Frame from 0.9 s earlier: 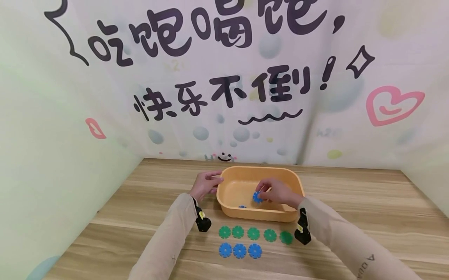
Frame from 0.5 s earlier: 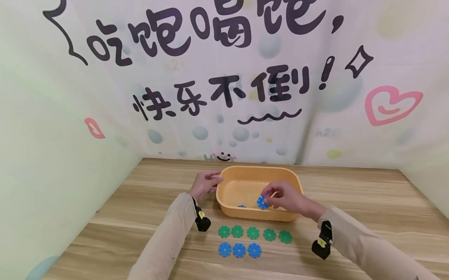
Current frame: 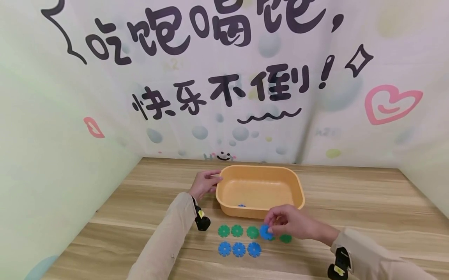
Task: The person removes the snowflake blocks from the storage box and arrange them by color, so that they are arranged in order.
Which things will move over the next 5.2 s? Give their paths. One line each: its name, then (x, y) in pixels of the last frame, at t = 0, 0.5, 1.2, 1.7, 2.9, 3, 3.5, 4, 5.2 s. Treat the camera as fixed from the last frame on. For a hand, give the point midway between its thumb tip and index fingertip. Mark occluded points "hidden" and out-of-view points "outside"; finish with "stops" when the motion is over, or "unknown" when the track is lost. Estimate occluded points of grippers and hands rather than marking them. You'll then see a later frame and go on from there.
blue snowflake block: (267, 232) (270, 244) (270, 250) stops
right hand: (265, 228) (267, 240) (268, 245) (270, 234) (269, 196) (270, 199) (268, 205) (258, 207) (236, 207)

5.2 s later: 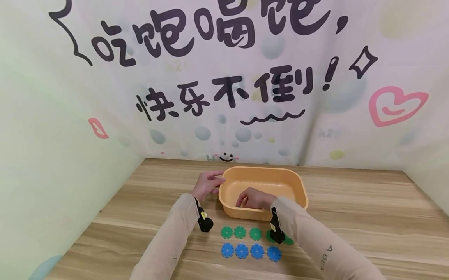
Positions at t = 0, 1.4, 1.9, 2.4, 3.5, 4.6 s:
blue snowflake block: hidden (250, 204) (270, 200) (287, 219) (293, 252) (293, 255)
right hand: (239, 208) (250, 200) (270, 197) (287, 214) (292, 245) (295, 237)

